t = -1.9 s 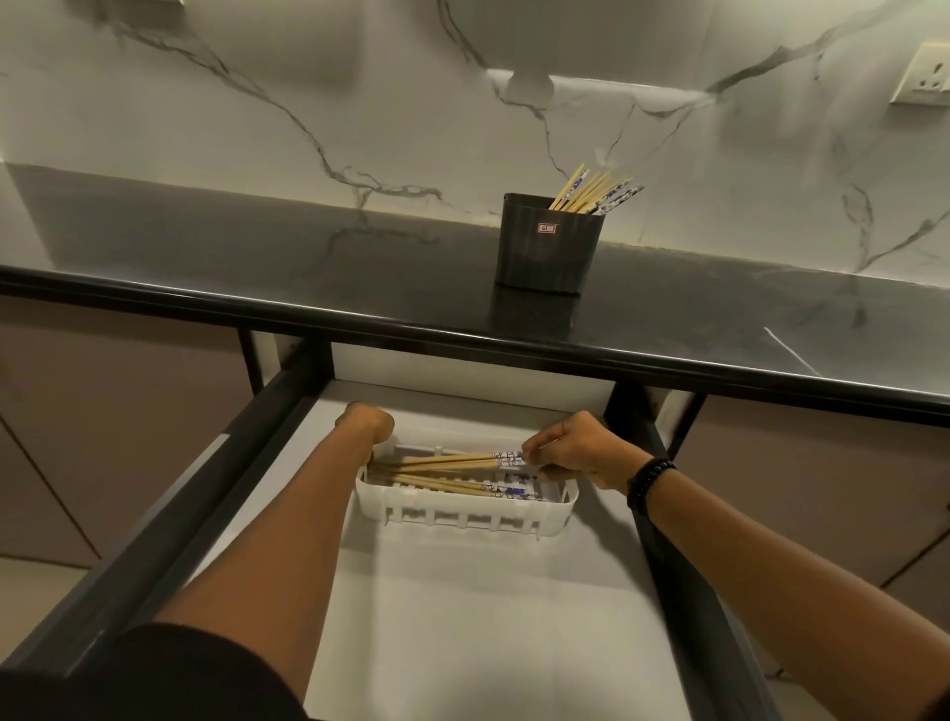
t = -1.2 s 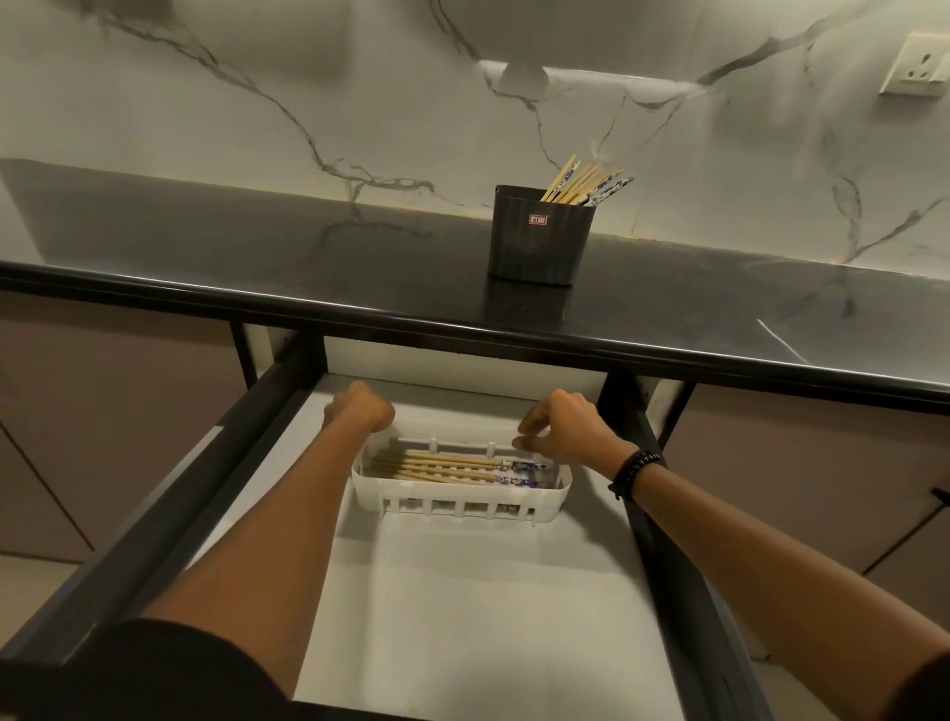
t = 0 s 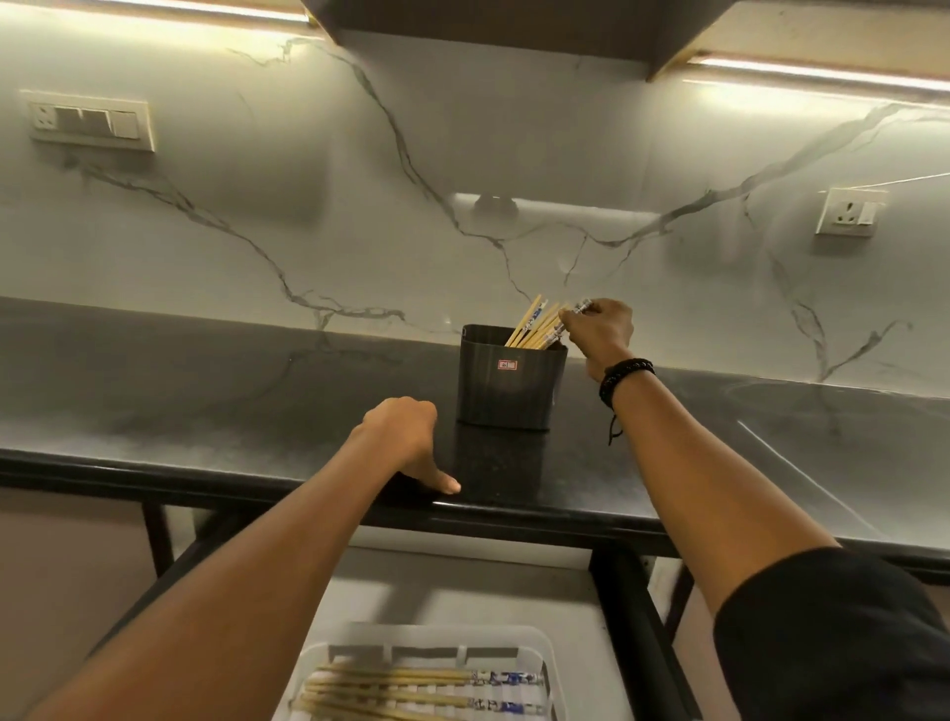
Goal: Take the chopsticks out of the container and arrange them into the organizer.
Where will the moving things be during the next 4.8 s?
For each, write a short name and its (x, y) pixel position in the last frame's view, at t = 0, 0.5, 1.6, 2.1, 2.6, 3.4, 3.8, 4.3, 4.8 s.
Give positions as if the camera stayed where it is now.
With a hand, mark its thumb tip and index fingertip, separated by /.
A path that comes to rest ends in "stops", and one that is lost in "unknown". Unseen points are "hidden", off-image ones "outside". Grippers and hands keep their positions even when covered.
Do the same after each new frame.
bunch of wooden chopsticks with blue-white ends: (549, 330) (535, 325) (558, 299) (579, 331) (533, 421) (501, 531) (485, 527) (489, 476) (426, 467)
left hand: (459, 484)/(421, 442) (456, 483)/(421, 448) (458, 480)/(415, 465) (445, 421)/(430, 464) (443, 411)/(460, 421) (452, 464)/(464, 426) (484, 484)/(467, 439) (501, 481)/(506, 494) (410, 455)/(430, 439)
right hand: (564, 318)/(569, 325) (534, 306)/(548, 311) (568, 273)/(570, 274) (619, 306)/(611, 310) (589, 390)/(569, 384) (514, 481)/(502, 469) (497, 482)/(488, 472) (532, 443)/(521, 439) (516, 450)/(493, 455)

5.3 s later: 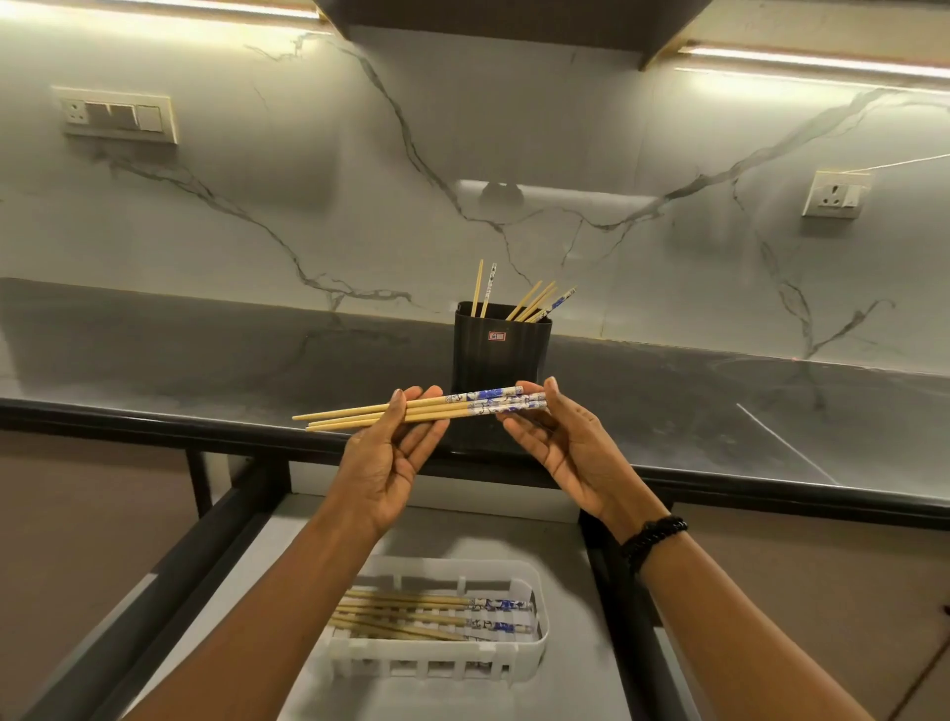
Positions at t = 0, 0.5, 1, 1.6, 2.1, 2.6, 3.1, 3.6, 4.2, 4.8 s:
bunch of wooden chopsticks with blue-white ends: (425, 409) (414, 412) (411, 418) (416, 426) (440, 439) (456, 524) (443, 529) (426, 596) (428, 617) hidden
left hand: (405, 397)/(424, 393) (409, 398)/(430, 394) (410, 402)/(431, 399) (412, 409)/(430, 405) (345, 405)/(350, 399) (374, 442)/(376, 443) (421, 539)/(421, 543) (405, 594)/(412, 590) (417, 568)/(427, 559) (450, 425)/(418, 407)
right hand: (551, 383)/(514, 386) (533, 392)/(504, 392) (511, 412)/(496, 395) (500, 437)/(488, 421) (525, 452)/(514, 439) (521, 502)/(511, 496) (516, 510)/(502, 503) (495, 594)/(487, 586) (480, 562)/(476, 560) (547, 310)/(558, 316)

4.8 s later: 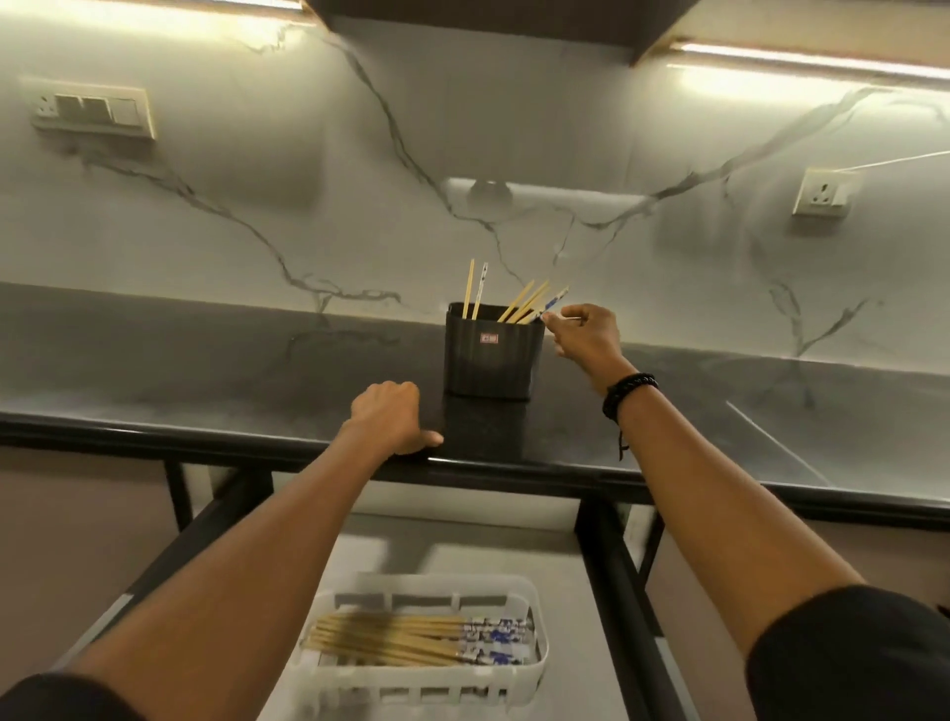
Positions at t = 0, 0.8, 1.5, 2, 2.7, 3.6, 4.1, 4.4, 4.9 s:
bunch of wooden chopsticks with blue-white ends: (531, 306) (515, 293) (529, 283) (560, 272) (525, 345) (483, 405) (494, 477) (514, 515) (505, 559)
left hand: (442, 431)/(409, 412) (441, 438)/(414, 416) (440, 438)/(408, 422) (442, 431)/(423, 445) (402, 425)/(412, 435) (388, 428)/(392, 418) (392, 445)/(398, 435) (418, 459)/(425, 451) (428, 461)/(433, 450)
right hand: (541, 311)/(552, 317) (521, 272)/(531, 272) (546, 253)/(556, 250) (612, 241)/(622, 241) (601, 324)/(603, 322) (565, 376)/(558, 369) (545, 382)/(544, 371) (449, 462)/(444, 458) (443, 495)/(437, 494)

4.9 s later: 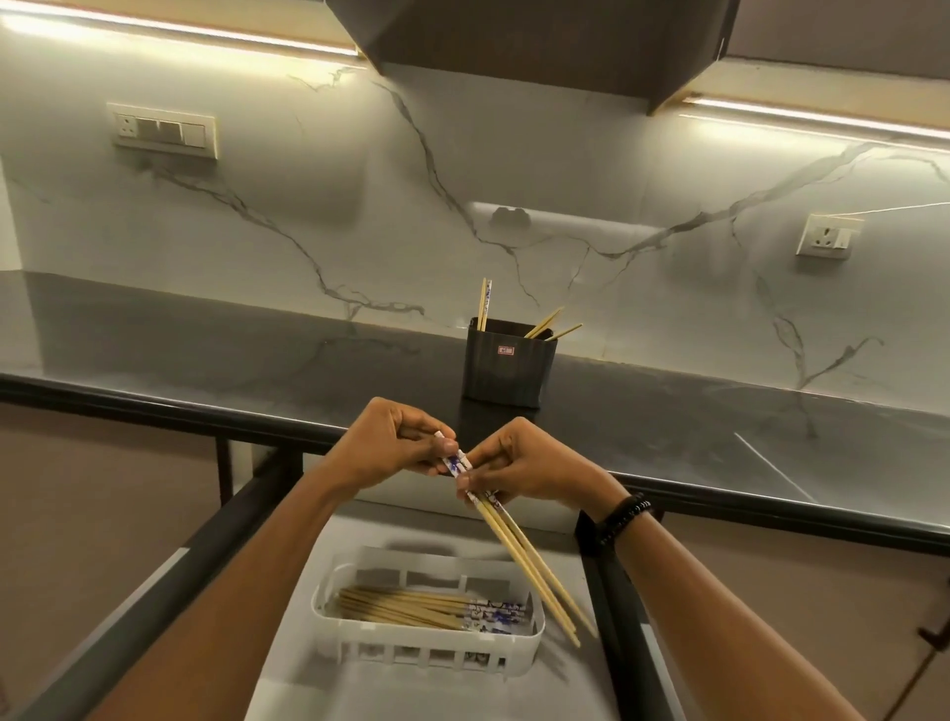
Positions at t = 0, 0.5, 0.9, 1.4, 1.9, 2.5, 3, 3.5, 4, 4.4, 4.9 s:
bunch of wooden chopsticks with blue-white ends: (512, 535) (482, 483) (483, 480) (473, 485) (489, 410) (435, 396) (427, 400) (417, 398) (426, 401) (423, 407) (418, 405)
left hand: (451, 447)/(455, 439) (500, 466)/(502, 471) (496, 473)/(503, 482) (486, 483)/(492, 492) (496, 434)/(502, 463) (413, 387)/(433, 382) (408, 384)/(428, 383) (406, 383)/(424, 380) (414, 388)/(432, 385) (409, 393)/(428, 386) (405, 392)/(425, 387)
right hand: (462, 477)/(456, 477) (501, 403)/(495, 403) (515, 390)/(502, 388) (508, 413)/(500, 395) (551, 385)/(550, 376) (572, 362)/(509, 366) (540, 370)/(492, 376) (525, 381)/(511, 374) (535, 381)/(506, 374) (527, 391)/(502, 382) (514, 397)/(506, 386)

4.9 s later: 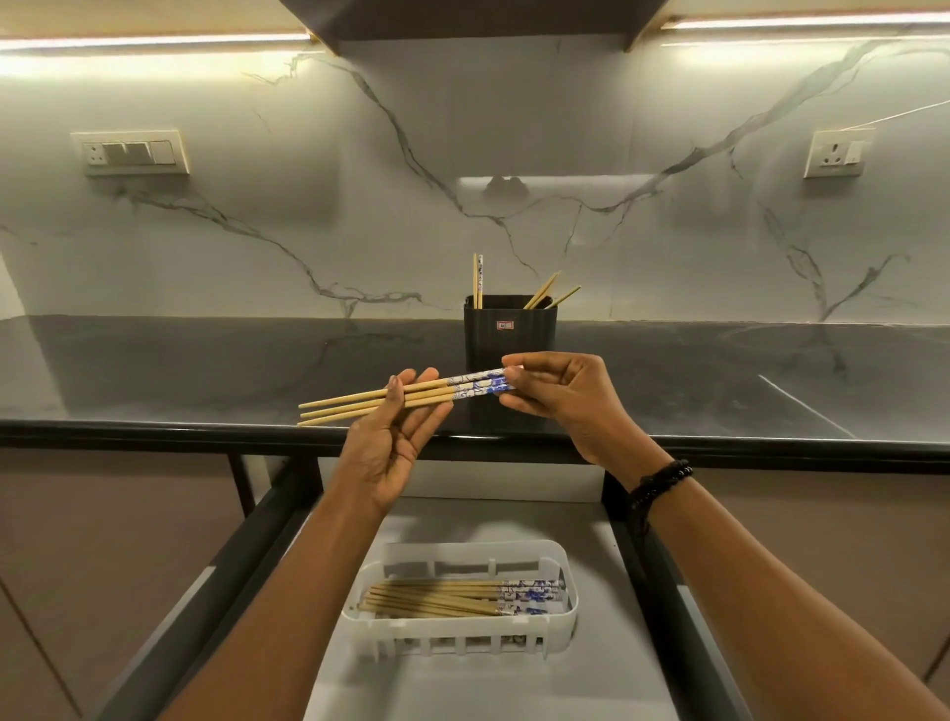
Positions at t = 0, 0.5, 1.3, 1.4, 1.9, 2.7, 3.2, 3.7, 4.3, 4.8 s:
bunch of wooden chopsticks with blue-white ends: (416, 395) (423, 396) (421, 397) (418, 394) (460, 417) (479, 431) (481, 531) (454, 582) (459, 595) hidden
left hand: (401, 383)/(422, 376) (403, 385)/(421, 378) (400, 384)/(421, 379) (398, 380)/(421, 374) (438, 396)/(460, 393) (411, 402)/(424, 403) (385, 485)/(377, 493) (387, 536)/(362, 532) (424, 454)/(408, 472) (459, 414)/(419, 413)
right hand: (513, 374)/(504, 362) (535, 367)/(510, 362) (509, 376)/(500, 367) (513, 378)/(504, 369) (556, 421)/(544, 411) (571, 446)/(561, 432) (560, 515)/(552, 511) (523, 568)/(515, 565) (522, 481)/(519, 473) (539, 319)/(557, 313)

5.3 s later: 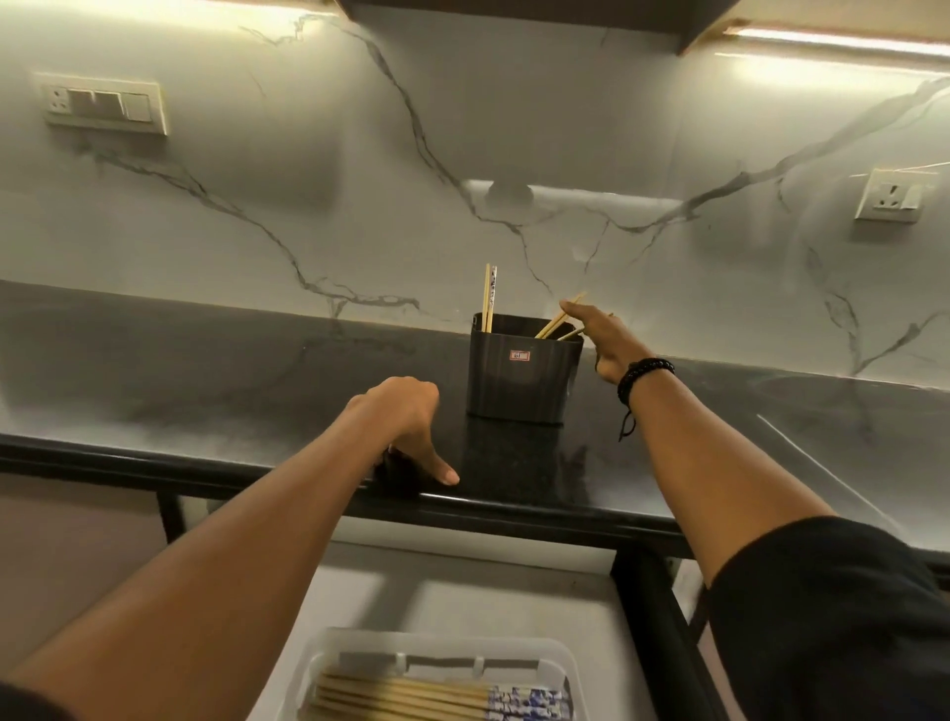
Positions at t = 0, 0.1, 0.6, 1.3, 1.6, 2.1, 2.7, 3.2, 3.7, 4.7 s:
bunch of wooden chopsticks with blue-white ends: (554, 323) (554, 323) (533, 303) (526, 302) (546, 299) (619, 285) (587, 392) (485, 492) (455, 496) (539, 641)
left hand: (454, 481)/(417, 431) (454, 481)/(423, 426) (456, 478)/(429, 418) (457, 478)/(427, 427) (456, 476)/(427, 422) (454, 472)/(404, 475) (469, 486)/(471, 488) (460, 498)/(471, 492) (436, 483)/(455, 465) (539, 619)/(561, 615)
right hand: (559, 302)/(557, 319) (556, 293)/(561, 306) (539, 289)/(541, 288) (512, 303)/(522, 300) (535, 288)/(548, 289) (630, 258)/(639, 264) (633, 383)/(622, 388) (538, 482)/(529, 483) (568, 521)/(554, 518) (549, 534)/(526, 509)

